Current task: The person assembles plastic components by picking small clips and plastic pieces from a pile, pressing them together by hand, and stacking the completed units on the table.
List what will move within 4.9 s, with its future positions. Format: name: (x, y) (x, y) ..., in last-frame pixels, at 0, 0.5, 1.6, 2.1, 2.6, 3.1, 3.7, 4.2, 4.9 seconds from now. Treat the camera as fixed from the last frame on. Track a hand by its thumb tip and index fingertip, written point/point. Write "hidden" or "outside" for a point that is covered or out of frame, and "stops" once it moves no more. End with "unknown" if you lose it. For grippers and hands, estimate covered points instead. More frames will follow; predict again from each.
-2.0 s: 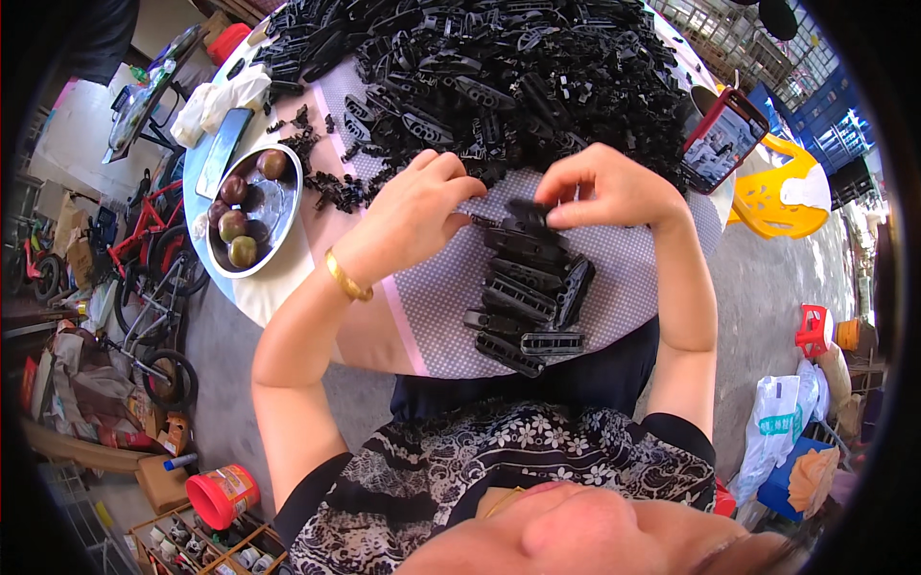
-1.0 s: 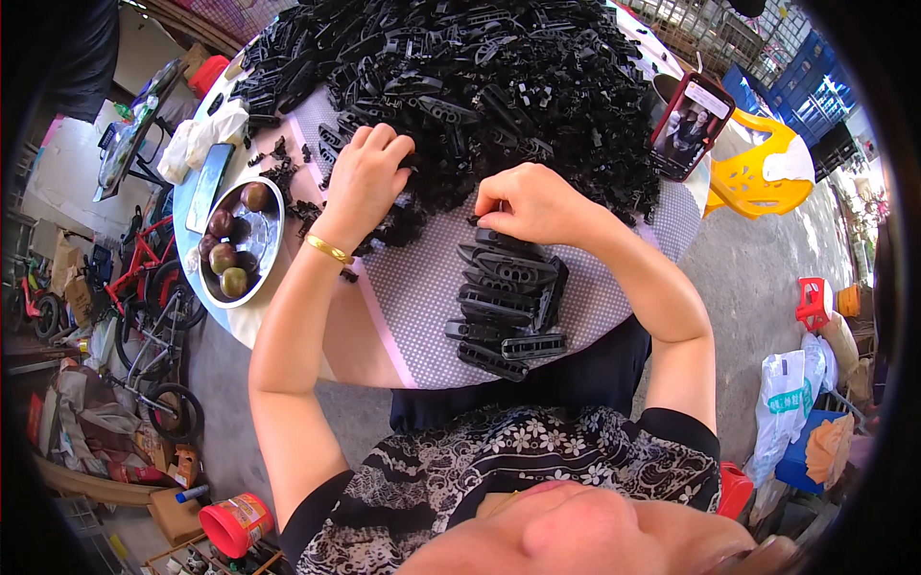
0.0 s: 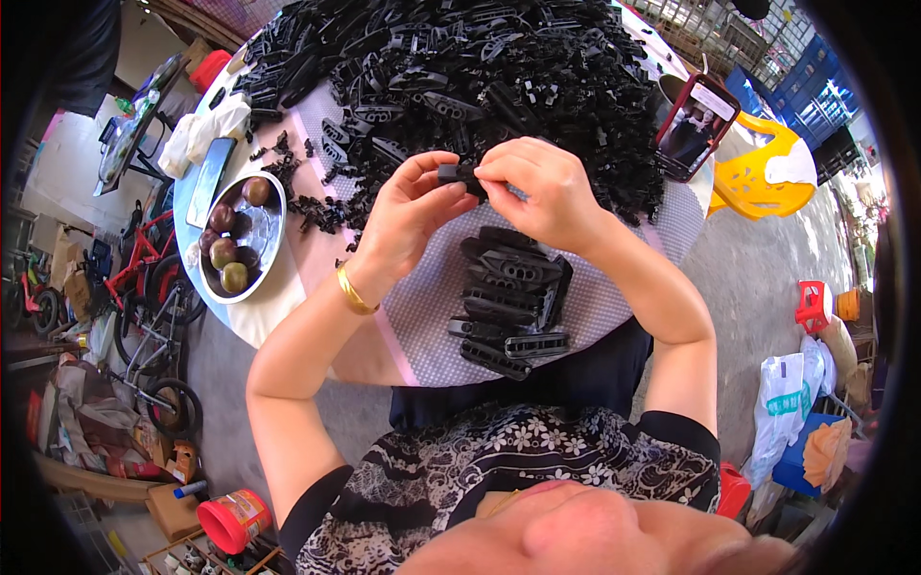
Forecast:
black oblong plastic piece: (463, 175) (457, 175) (457, 179) (453, 176) (515, 234) (518, 268) stops
black oblong plastic piece: hidden hidden hidden (375, 114) (375, 114) (372, 112) (461, 188) (444, 174) (460, 193)
left hand: (452, 186)/(452, 155) (454, 183)/(452, 155) (451, 182)/(445, 154) (460, 191)/(450, 155) (403, 169)/(423, 143) (378, 132)/(379, 118) (465, 196)/(466, 162) (440, 164)/(466, 154) (461, 211)/(471, 174)
right hand: (493, 181)/(488, 171) (498, 180)/(493, 171) (482, 196)/(477, 174) (489, 160)/(474, 156) (496, 199)/(496, 196) (478, 246)/(468, 230) (486, 182)/(493, 169) (493, 173)/(488, 164) (485, 196)/(475, 169)

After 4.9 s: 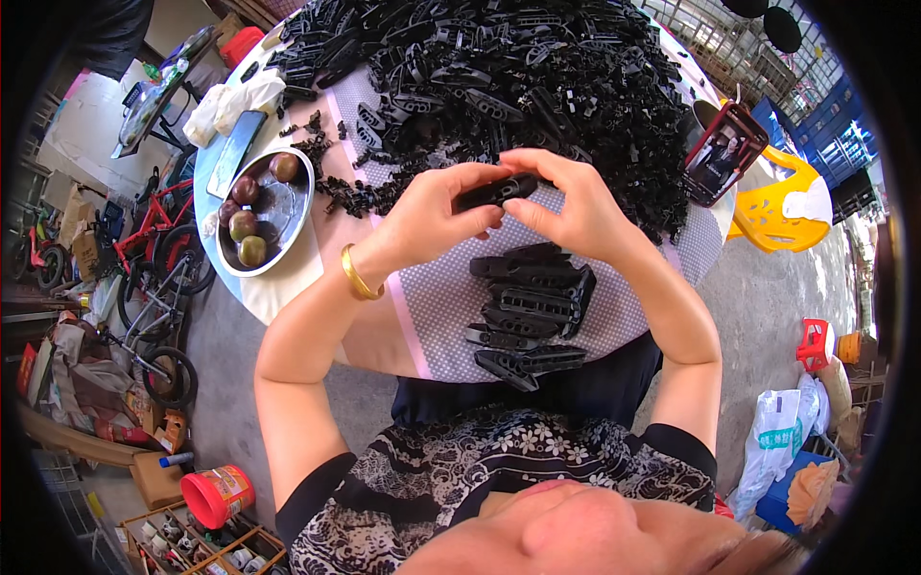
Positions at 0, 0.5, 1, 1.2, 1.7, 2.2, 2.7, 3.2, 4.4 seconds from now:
black oblong plastic piece: (495, 191) (524, 232) stops
black oblong plastic piece: hidden hidden (500, 120) (468, 147) (483, 181) (488, 178) (499, 190) (488, 176) (541, 289)
small black clip: hidden hidden hidden hidden (525, 145) (504, 158) (509, 160) hidden hidden
left hand: (493, 210)/(505, 175) (519, 242)/(534, 206) (475, 159)/(475, 137) (465, 149)/(471, 118) (483, 175)/(484, 158) (489, 182)/(488, 157) (498, 194)/(498, 154) (490, 186)/(484, 155) (534, 315)/(567, 263)
right hand: (519, 198)/(512, 169) (524, 158)/(521, 144) (525, 141)/(520, 120) (514, 171)/(502, 153) (536, 149)/(531, 133) (523, 161)/(514, 150) (527, 164)/(524, 145) (514, 172)/(511, 157) (550, 128)/(563, 119)

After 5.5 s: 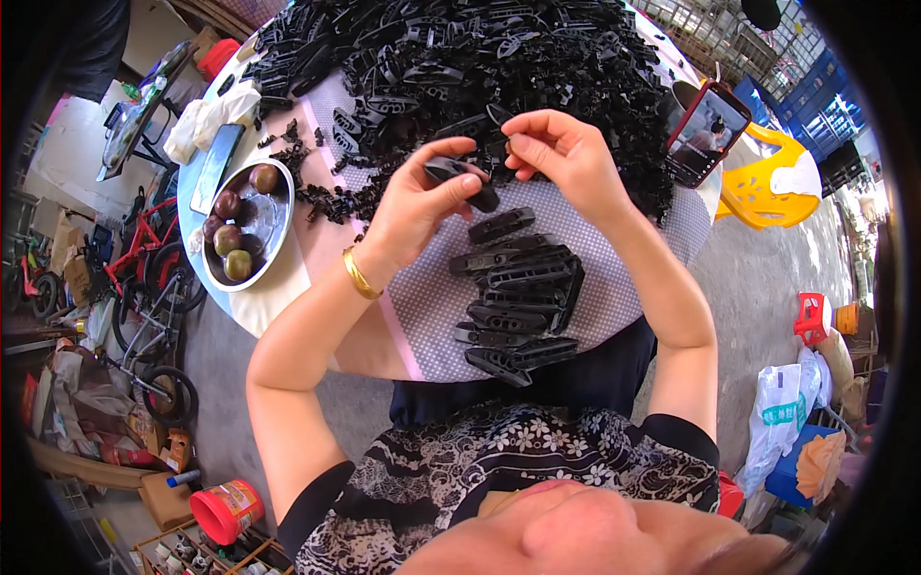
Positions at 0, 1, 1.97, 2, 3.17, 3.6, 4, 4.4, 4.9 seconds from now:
black oblong plastic piece: (462, 183) (466, 177) (486, 233) stops
black oblong plastic piece: (460, 128) (460, 128) (460, 132) (460, 131) (478, 174) (468, 166) (468, 186) stops
left hand: (472, 177)/(467, 142) (473, 186)/(468, 136) (458, 150)/(455, 120) (456, 149)/(453, 120) (477, 184)/(482, 155) (462, 161)/(478, 145) (460, 159)/(486, 167) (476, 189)/(486, 175) (467, 204)/(474, 163)
right hand: (514, 144)/(501, 131) (493, 189)/(481, 157) (496, 191)/(485, 165) (496, 191)/(485, 166) (504, 168)/(501, 156) (505, 171)/(501, 157) (509, 190)/(491, 181) (514, 200)/(491, 185) (487, 187)/(485, 160)

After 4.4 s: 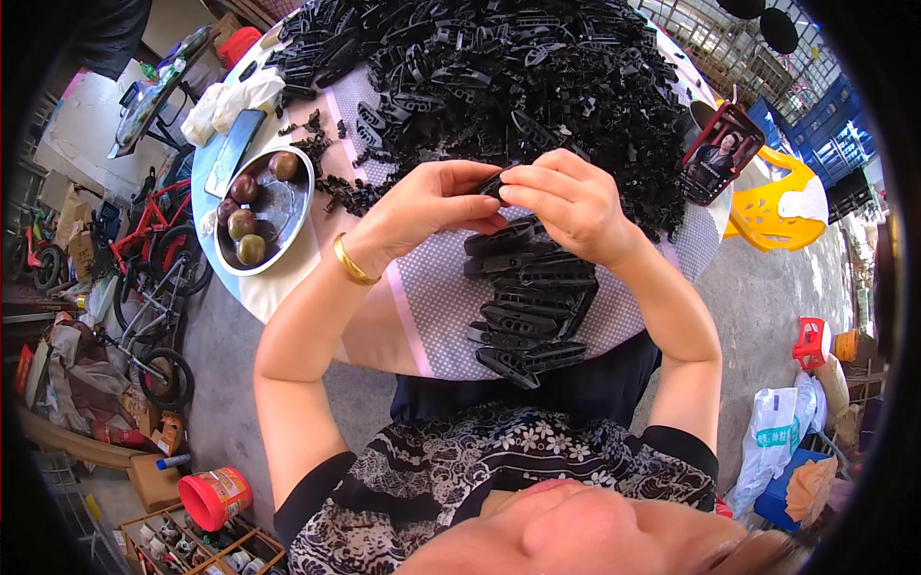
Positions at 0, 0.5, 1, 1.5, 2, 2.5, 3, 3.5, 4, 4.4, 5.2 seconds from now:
black oblong plastic piece: (492, 185) (488, 184) (538, 222) (543, 235) (543, 235) (543, 235) (543, 235) hidden hidden hidden hidden
black oblong plastic piece: (534, 129) (534, 129) (530, 129) (487, 152) (494, 166) (502, 181) (497, 173) (494, 169) (483, 181) (486, 192) (546, 229)
left hand: (495, 191)/(504, 179) (484, 206)/(493, 166) (537, 306)/(563, 253) (488, 163)/(491, 134) (479, 162)/(486, 130) (486, 177)/(500, 144) (486, 171)/(488, 149) (487, 172)/(484, 153) (470, 154)/(495, 161) (486, 172)/(504, 178) (526, 290)/(562, 244)
right hand: (530, 204)/(510, 189) (505, 190)/(504, 164) (526, 138)/(536, 119) (506, 155)/(501, 141) (512, 161)/(487, 154) (521, 187)/(497, 159) (536, 156)/(532, 141) (526, 175)/(521, 162) (526, 191)/(512, 181) (533, 204)/(513, 188) (546, 157)/(544, 140)

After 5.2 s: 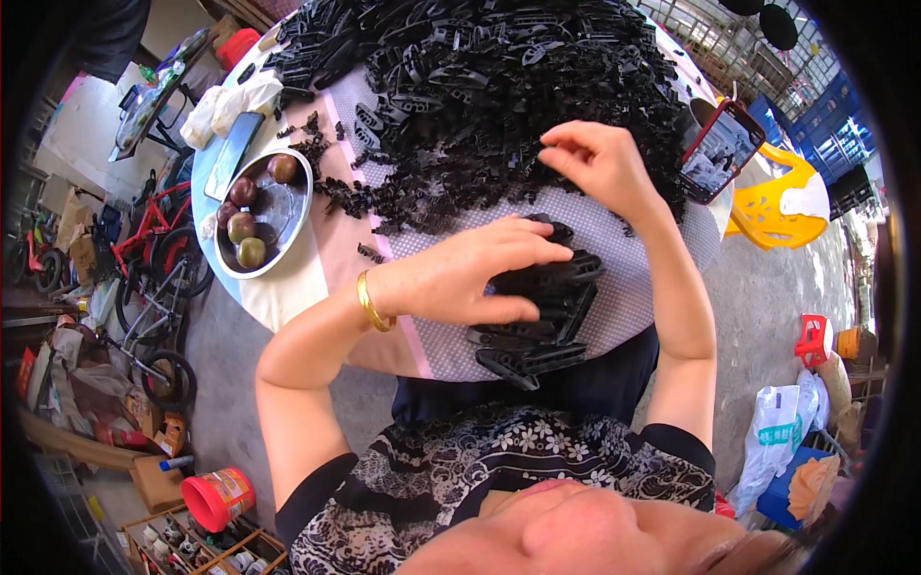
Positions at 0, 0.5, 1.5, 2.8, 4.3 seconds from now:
black oblong plastic piece: hidden (384, 115) (489, 171) (497, 193) hidden
left hand: (526, 291)/(563, 245) (389, 130)/(396, 101) (498, 185)/(497, 157) (499, 205)/(509, 181) (371, 119)/(351, 108)
right hand: (546, 157)/(544, 140) (525, 178)/(533, 170) (524, 177)/(526, 166) (525, 199)/(509, 179) (526, 203)/(522, 194)

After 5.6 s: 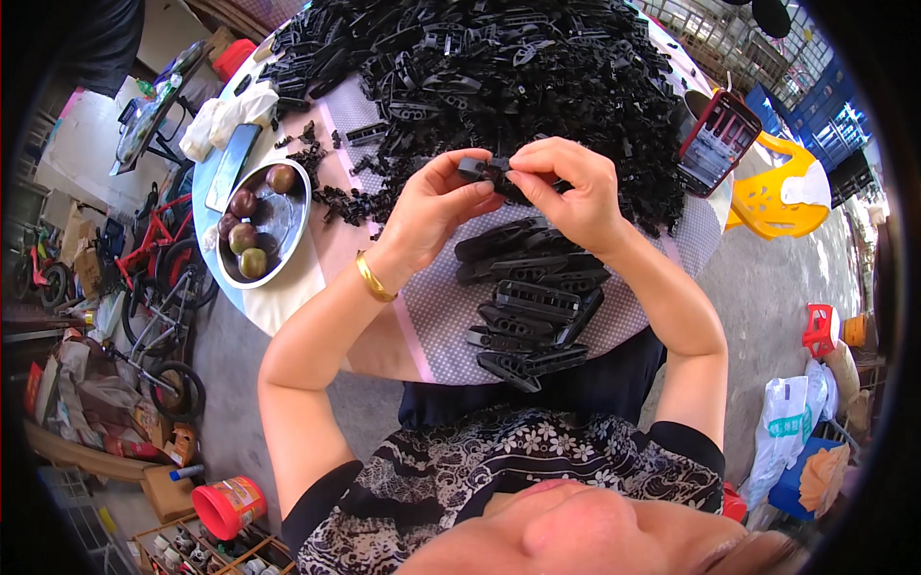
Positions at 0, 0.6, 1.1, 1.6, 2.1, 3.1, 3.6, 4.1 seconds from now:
black oblong plastic piece: (489, 177) (489, 175) (549, 266) stops
black oblong plastic piece: hidden hidden hidden (378, 136) (412, 137) (486, 174) (484, 197) (493, 192)
small black clip: hidden hidden hidden (502, 204) (505, 181) (504, 171) hidden hidden
left hand: (483, 185)/(487, 153) (485, 189)/(482, 154) (529, 287)/(553, 263) (397, 137)/(380, 121) (401, 129)/(393, 113) (488, 184)/(497, 158) (475, 164)/(503, 174) (486, 192)/(502, 181)
right hand: (516, 175)/(518, 163) (508, 197)/(501, 169) (537, 188)/(538, 179) (519, 210)/(524, 199) (514, 195)/(516, 174) (515, 180)/(521, 172) (525, 196)/(509, 187) (518, 195)/(507, 168)

